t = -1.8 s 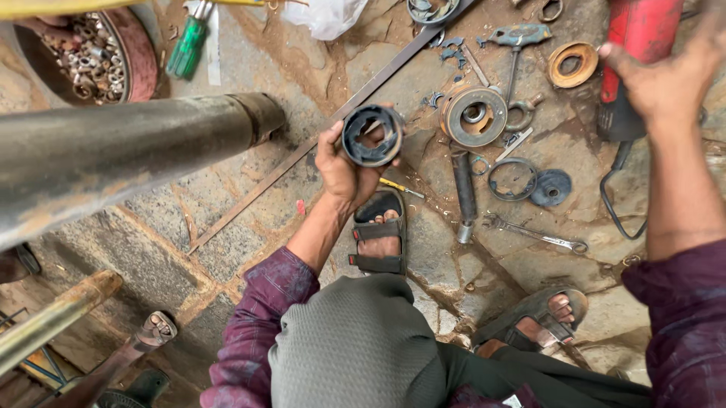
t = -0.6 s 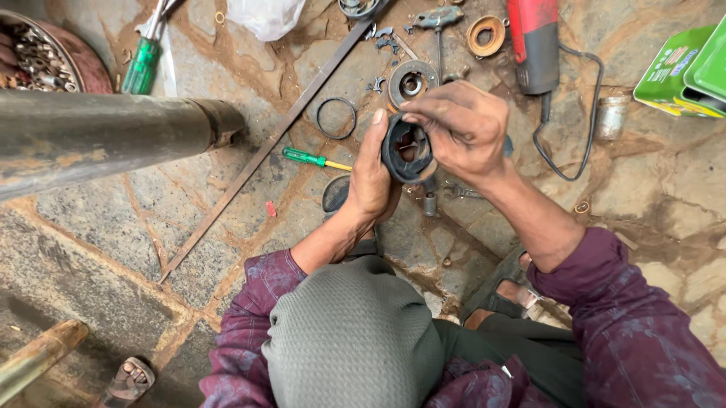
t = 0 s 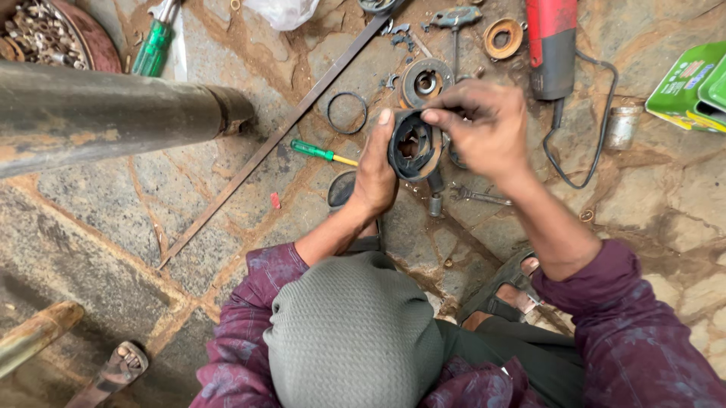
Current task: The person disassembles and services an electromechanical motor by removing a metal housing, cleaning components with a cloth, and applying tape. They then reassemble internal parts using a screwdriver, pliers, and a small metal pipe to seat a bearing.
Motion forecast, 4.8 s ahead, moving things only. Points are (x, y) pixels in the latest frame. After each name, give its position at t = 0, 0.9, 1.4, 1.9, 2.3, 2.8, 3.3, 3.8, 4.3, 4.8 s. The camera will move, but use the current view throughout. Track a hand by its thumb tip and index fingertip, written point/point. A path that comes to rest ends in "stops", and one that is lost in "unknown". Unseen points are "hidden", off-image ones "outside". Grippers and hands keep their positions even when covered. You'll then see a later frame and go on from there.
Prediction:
round dark metal housing with vanes: (414, 146) (408, 150) (407, 143) (396, 133) (399, 134) (403, 138) (397, 139) (402, 145) (396, 147) (402, 147)
left hand: (381, 114)/(418, 119) (390, 116)/(420, 127) (371, 114)/(419, 111) (360, 100)/(410, 108) (366, 100)/(418, 116) (363, 108)/(408, 118) (346, 105)/(414, 113) (355, 110)/(424, 114) (352, 113)/(418, 117) (396, 137)/(430, 122)
right hand: (429, 111)/(430, 104) (440, 124)/(438, 113) (445, 107)/(445, 98) (434, 146)/(422, 138) (437, 161)/(428, 143) (460, 121)/(461, 94) (441, 116)/(442, 116) (437, 149)/(458, 162) (428, 152)/(444, 169) (406, 195)/(409, 164)

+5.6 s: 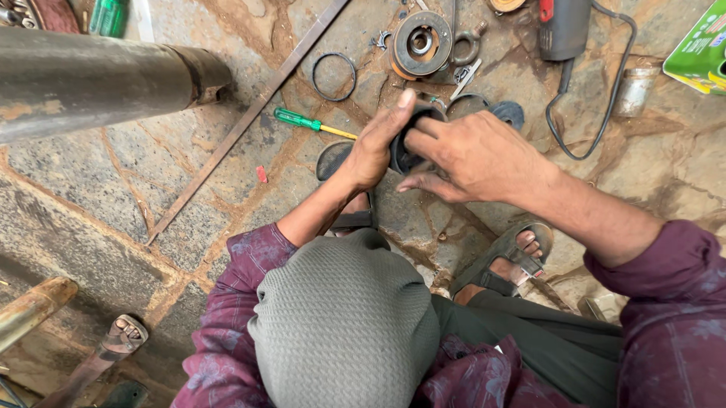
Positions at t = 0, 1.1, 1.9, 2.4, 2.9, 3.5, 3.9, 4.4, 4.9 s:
round dark metal housing with vanes: (413, 134) (400, 176) (400, 174) (397, 168) (365, 162) (355, 70) (317, 18) outside outside
large green-handled screwdriver: (109, 16) (109, 16) (109, 16) (109, 16) (109, 16) (109, 16) outside outside outside
left hand: (403, 103)/(429, 121) (421, 146)/(427, 163) (418, 136)/(424, 152) (384, 132)/(404, 140) (372, 113)/(402, 119) (333, 80)/(320, 72) outside outside outside
right hand: (405, 190)/(423, 148) (403, 214)/(435, 193) (402, 207)/(432, 185) (398, 199)/(405, 167) (389, 185)/(387, 152) (369, 129)/(369, 105) (373, 103)/(361, 77) (347, 66)/(340, 48) (342, 64)/(333, 48)

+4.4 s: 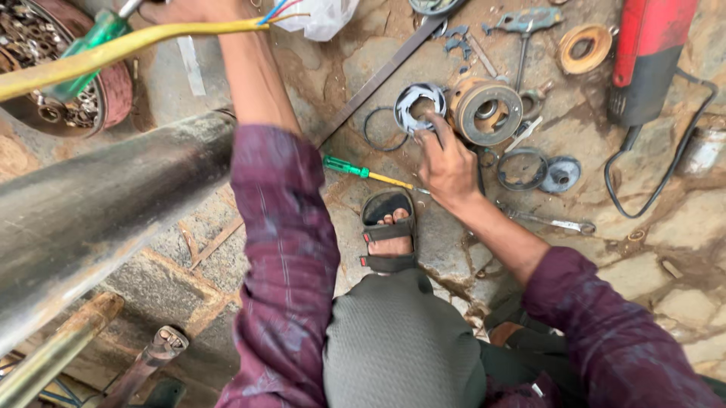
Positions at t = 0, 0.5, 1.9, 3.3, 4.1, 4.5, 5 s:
round dark metal housing with vanes: (420, 109) (420, 113) (465, 245) stops
large green-handled screwdriver: (93, 48) (84, 42) (328, 362) (476, 367) (365, 265) outside outside
short dark metal pipe: (471, 170) (471, 170) (531, 185) outside outside (475, 131) (447, 91)
left hand: outside outside/(192, 2) (375, 274)/(362, 286) (456, 196)/(424, 190) (412, 142)/(414, 130) (441, 254)/(422, 226) (368, 357)/(351, 314)
right hand: (424, 146)/(420, 131) (414, 137)/(408, 123) (524, 220)/(527, 215) outside outside (455, 170)/(491, 161) (431, 124)/(446, 125)

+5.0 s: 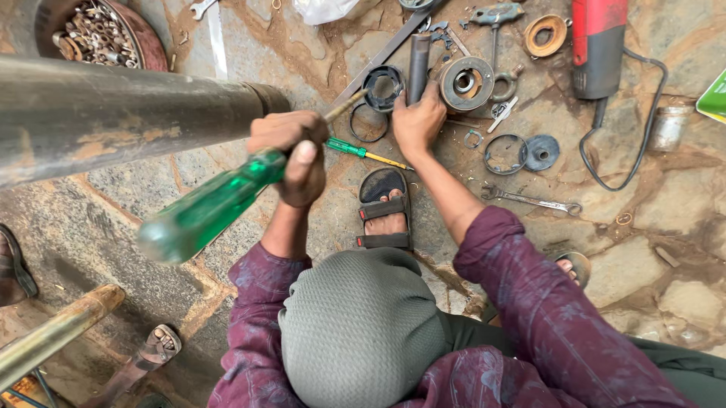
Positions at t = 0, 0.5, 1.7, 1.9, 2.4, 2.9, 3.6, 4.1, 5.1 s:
round dark metal housing with vanes: (383, 87) (383, 87) (383, 87) (383, 87) (383, 87) (383, 87) (383, 87) (383, 87) (401, 53)
large green-handled screwdriver: (244, 185) (304, 143) (305, 135) (312, 135) (299, 144) (316, 145) (339, 147) (247, 146) (190, 142)
short dark metal pipe: (417, 70) (431, 103) (451, 91) (478, 74) (413, 229) (321, 319) (424, 249) (460, 147) (474, 166)
left hand: (301, 144)/(303, 157) (351, 108)/(348, 124) (350, 102)/(352, 110) (355, 104)/(356, 106) (367, 113)/(362, 110) (372, 114)/(366, 112) (366, 105)/(361, 106) (301, 103)/(306, 118) (262, 109)/(269, 129)
right hand: (403, 93)/(416, 94) (415, 122)/(427, 120) (433, 113)/(449, 105) (465, 105)/(486, 87) (423, 215)/(444, 130) (374, 249)/(359, 174) (412, 210)/(363, 151) (462, 165)/(473, 142) (406, 103)/(407, 92)

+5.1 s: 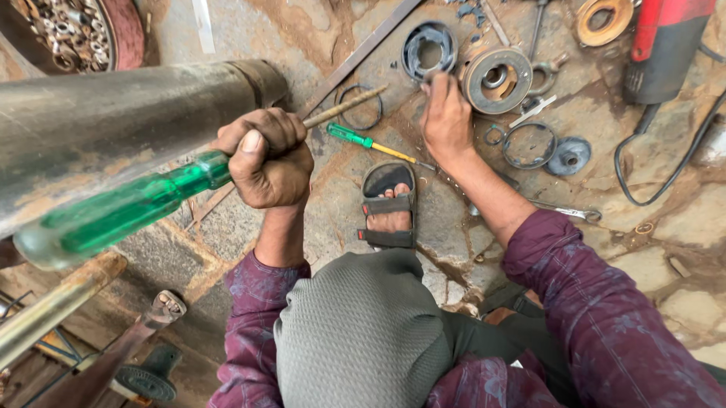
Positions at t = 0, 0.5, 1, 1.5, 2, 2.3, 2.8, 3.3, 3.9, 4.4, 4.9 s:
round dark metal housing with vanes: (430, 52) (413, 65) (415, 71) stops
large green-handled screwdriver: (176, 186) (217, 202) (256, 180) (276, 130) (317, 88) (340, 110) (321, 50) (305, 50) (333, 48) outside (348, 3)
short dark metal pipe: (506, 180) (506, 180) (467, 169) (473, 177) (537, 202) (401, 402) outside (697, 320) outside hidden hidden
left hand: (260, 140)/(268, 155) (266, 127)/(280, 139) (314, 150)/(321, 146) (335, 125)/(350, 117) (373, 85)/(376, 82) (401, 117)/(397, 78) (395, 83)/(391, 62) (364, 44)/(372, 68) (387, 47)/(389, 29) (375, 7)/outside (406, 28)/(404, 38)
right hand: (428, 93)/(430, 80) (417, 96)/(420, 85) (458, 178)/(469, 151) (494, 204)/(506, 186) (501, 236)/(528, 205) (439, 330)/(489, 296) (431, 292)/(517, 247) (571, 244)/(599, 150) (382, 314)/(449, 254) (408, 347)/(446, 260) unknown

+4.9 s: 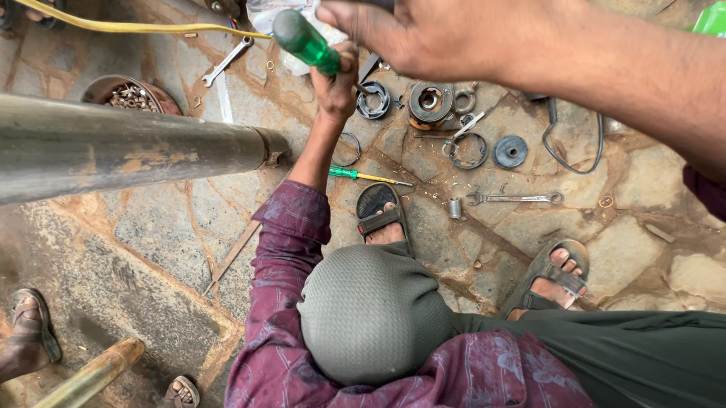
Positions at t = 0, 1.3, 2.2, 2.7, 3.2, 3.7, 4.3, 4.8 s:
large green-handled screwdriver: (314, 50) (317, 40) (353, 53) (365, 9) (286, 44) (289, 64) (264, 93) (313, 99)
short dark metal pipe: hidden outside (334, 13) (381, 48) (441, 138) (415, 38) (394, 67) (433, 167)
left hand: (348, 57)/(351, 68) (355, 49)/(358, 44) (382, 68)/(387, 47) (378, 65)/(381, 52) (323, 47)/(317, 35) (317, 51)/(328, 77) (296, 81)/(305, 94) (328, 115)/(324, 134)

